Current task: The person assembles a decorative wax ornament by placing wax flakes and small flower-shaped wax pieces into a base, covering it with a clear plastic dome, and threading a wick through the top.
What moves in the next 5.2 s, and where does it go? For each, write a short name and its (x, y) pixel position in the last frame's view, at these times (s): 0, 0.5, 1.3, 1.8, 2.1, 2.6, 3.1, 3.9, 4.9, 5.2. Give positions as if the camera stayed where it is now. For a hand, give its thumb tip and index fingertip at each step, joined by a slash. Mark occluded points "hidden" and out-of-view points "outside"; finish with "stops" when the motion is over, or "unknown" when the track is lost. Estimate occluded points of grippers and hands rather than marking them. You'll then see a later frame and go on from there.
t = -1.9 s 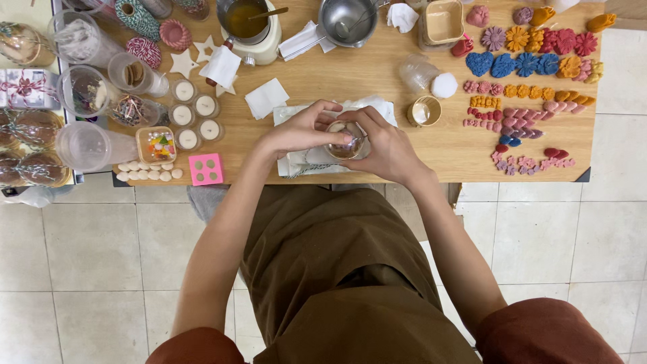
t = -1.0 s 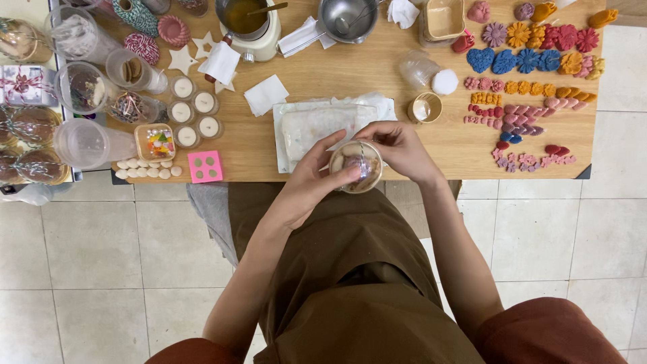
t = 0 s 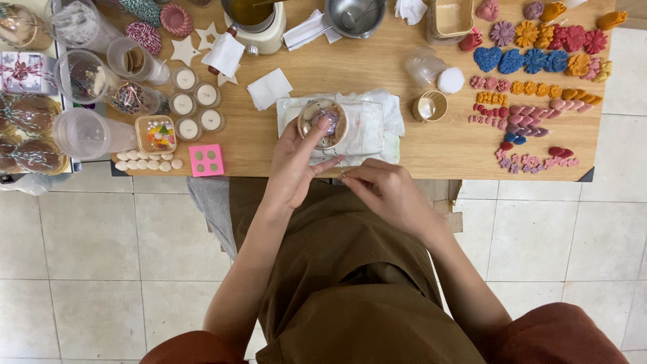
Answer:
clear-domed wax ornament with gold base: (322, 123) (338, 131) (339, 142) (338, 151) (342, 148) (339, 130) (333, 118) (336, 125) stops
green and white twine piece: (333, 152) (336, 149) (338, 141) (340, 147) (344, 146) (342, 129) (333, 116) (336, 123) (313, 120) (314, 121)
left hand: (322, 121)/(322, 113) (336, 130)/(337, 118) (334, 139)/(337, 132) (336, 146)/(340, 140) (343, 148)/(338, 140) (344, 136)/(338, 111) (334, 127)/(326, 99) (322, 118)/(317, 100) (304, 115)/(302, 112) (328, 132)/(310, 89)
right hand: (348, 185)/(345, 178) (338, 168)/(332, 148) (347, 158)/(337, 154) (363, 121)/(362, 152) (355, 141)/(363, 153) (351, 124)/(353, 139) (331, 156)/(337, 91) (337, 157)/(341, 92) (336, 150)/(330, 113) (334, 155)/(331, 99)

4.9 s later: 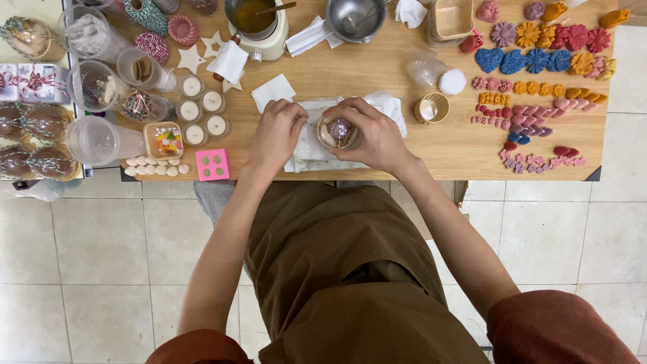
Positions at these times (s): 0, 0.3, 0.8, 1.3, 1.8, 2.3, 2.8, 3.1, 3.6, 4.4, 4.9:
green and white twine piece: (313, 124) (313, 126) (352, 124) (352, 124) (338, 126) (338, 129) (347, 109) (336, 111) (338, 106) (340, 135) (341, 129)
left hand: (305, 119)/(303, 117) (328, 136)/(309, 94) (346, 165)/(338, 99) (344, 156)/(341, 112) (306, 152)/(293, 104) (287, 117)/(283, 133) (351, 131)/(351, 113) (351, 128)/(350, 116) (336, 115)/(335, 112) (343, 139)/(340, 134) (316, 155)/(312, 152)
right hand: (335, 153)/(328, 117) (334, 158)/(329, 103) (362, 136)/(357, 114) (360, 128)/(365, 124) (370, 132)/(367, 120) (381, 114)/(381, 104) (361, 116)/(361, 108) (350, 109)/(343, 90) (357, 107)/(357, 105) (351, 130)/(347, 124) (369, 106)/(370, 107)

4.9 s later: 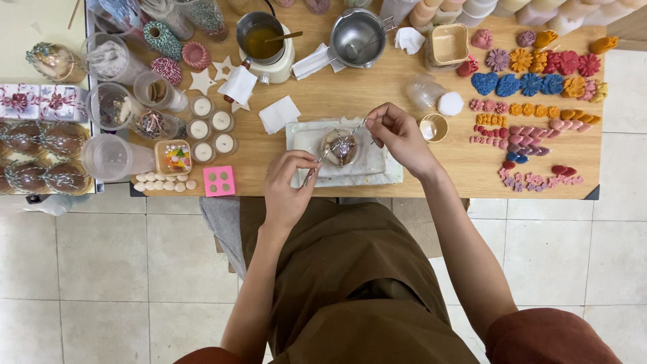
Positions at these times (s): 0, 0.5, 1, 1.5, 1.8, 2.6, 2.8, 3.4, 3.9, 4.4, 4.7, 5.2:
left hand: (317, 169)/(313, 166) (311, 170)/(305, 171) (340, 177)/(313, 142) (327, 161)/(317, 144) (330, 158)/(331, 162) (344, 144)/(347, 134) (344, 146)/(345, 134) (329, 153)/(328, 145) (331, 153)/(329, 149) (335, 154)/(333, 151) (334, 153)/(332, 152) (341, 154)/(333, 154)
right hand: (368, 123)/(368, 124) (370, 129)/(371, 129) (365, 150)/(351, 121) (367, 150)/(366, 133) (368, 144)/(365, 139) (361, 137)/(355, 131) (357, 138)/(352, 132) (363, 138)/(357, 130) (361, 131)/(361, 129) (355, 120)/(355, 117) (351, 119)/(352, 118) (362, 125)/(361, 120)

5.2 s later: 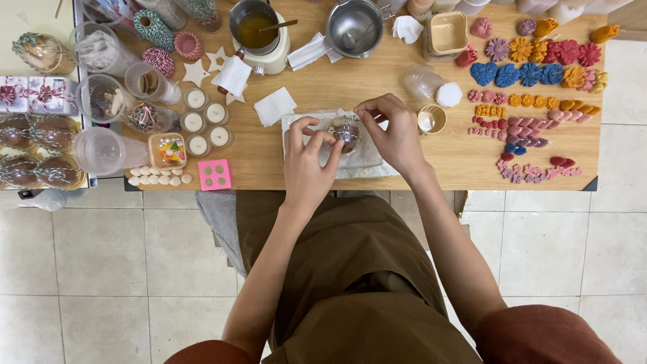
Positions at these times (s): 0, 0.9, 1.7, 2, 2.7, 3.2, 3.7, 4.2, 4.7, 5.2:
green and white twine piece: (346, 128) (351, 127) (352, 128) (351, 133) (353, 136) (355, 136) (352, 135) (357, 132) (359, 141) (352, 142)
left hand: (340, 145)/(332, 146) (344, 135)/(346, 125) (346, 133)/(342, 129) (348, 134)/(351, 130) (351, 142)/(354, 136) (353, 142)/(353, 138) (351, 139)/(348, 138) (352, 141)/(348, 138) (352, 146)/(348, 146) (349, 143)/(347, 148)
right hand: (362, 114)/(361, 110) (361, 123)/(358, 118) (361, 124)/(360, 120) (356, 127)/(354, 123) (356, 139)/(349, 130) (356, 138)/(355, 132) (357, 131)/(360, 127) (362, 143)/(367, 137) (358, 150)/(353, 133) (355, 142)/(351, 135)

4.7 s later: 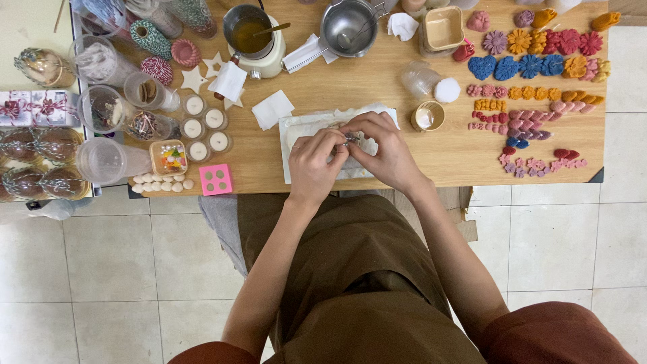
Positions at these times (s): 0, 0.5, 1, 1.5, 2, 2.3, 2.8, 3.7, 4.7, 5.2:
clear-domed wax ornament with gold base: (343, 140) (343, 140) (343, 140) (343, 140) (343, 140) (338, 147) (338, 146) (334, 147) (273, 174) outside
green and white twine piece: (350, 139) (343, 140) (343, 133) (342, 134) (342, 137) (342, 144) (342, 144) (337, 144) (278, 169) outside
left hand: (343, 144)/(340, 144) (341, 141)/(338, 146) (338, 143)/(335, 145) (338, 147)/(334, 151) (347, 160)/(320, 121) (348, 166)/(330, 121) (350, 164)/(324, 119) (342, 171)/(321, 124) (301, 188)/(264, 149) (13, 131)/outside
right hand: (350, 147)/(344, 130) (346, 140)/(342, 132) (350, 125)/(353, 120) (353, 123)/(355, 120) (365, 121)/(367, 114) (360, 138)/(358, 124) (350, 125)/(342, 124) (363, 152)/(358, 131) (313, 170)/(305, 142) (244, 179)/(231, 145)

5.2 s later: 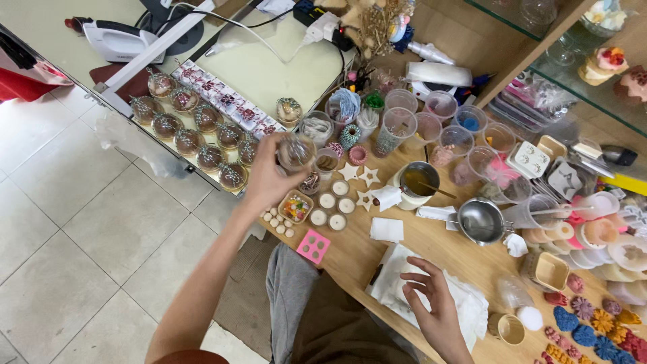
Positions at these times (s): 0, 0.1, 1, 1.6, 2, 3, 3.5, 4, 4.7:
clear-domed wax ornament with gold base: (295, 153) (272, 119) (276, 92) (275, 94) (289, 88) hidden hidden hidden hidden
green and white twine piece: (297, 151) (273, 116) (277, 88) (276, 91) (290, 85) hidden hidden hidden hidden
empty round gold base cup: (510, 329) (510, 329) (510, 329) (510, 329) (510, 329) (529, 325) (548, 331) (542, 327) (502, 304)
left hand: (308, 171)/(286, 137) (285, 135)/(261, 102) (281, 111)/(270, 82) (281, 114)/(268, 80) (301, 132)/(286, 109) outside/(549, 351) outside/(547, 356) outside/(544, 355) (487, 329)/(480, 288)
right hand: (406, 292)/(413, 264) (401, 292)/(409, 265) (397, 292)/(403, 271) (392, 291)/(398, 268) (398, 277)/(402, 254) (508, 324)/(552, 321) (532, 329)/(541, 329) (528, 335)/(538, 335) (504, 326)/(513, 317)

